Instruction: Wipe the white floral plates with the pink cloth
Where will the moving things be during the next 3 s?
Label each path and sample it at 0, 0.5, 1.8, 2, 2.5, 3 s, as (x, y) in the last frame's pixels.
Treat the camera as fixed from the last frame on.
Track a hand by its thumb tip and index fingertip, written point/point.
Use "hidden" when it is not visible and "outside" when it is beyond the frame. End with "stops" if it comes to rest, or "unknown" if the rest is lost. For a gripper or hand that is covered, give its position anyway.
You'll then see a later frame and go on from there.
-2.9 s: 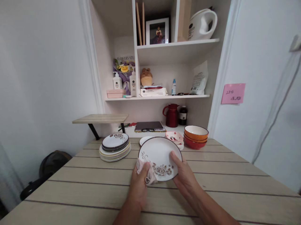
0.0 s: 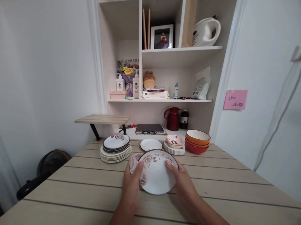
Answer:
white floral plate with dark rim: (158, 172) (158, 165) (158, 172) (159, 169) (157, 167) (165, 174)
pink cloth: (137, 167) (142, 174) (140, 172) (142, 173) (138, 172) (144, 176)
left hand: (143, 161)/(139, 154) (147, 164)/(145, 159) (145, 163)/(144, 158) (147, 163)/(147, 159) (144, 164)/(139, 160) (151, 168)/(146, 162)

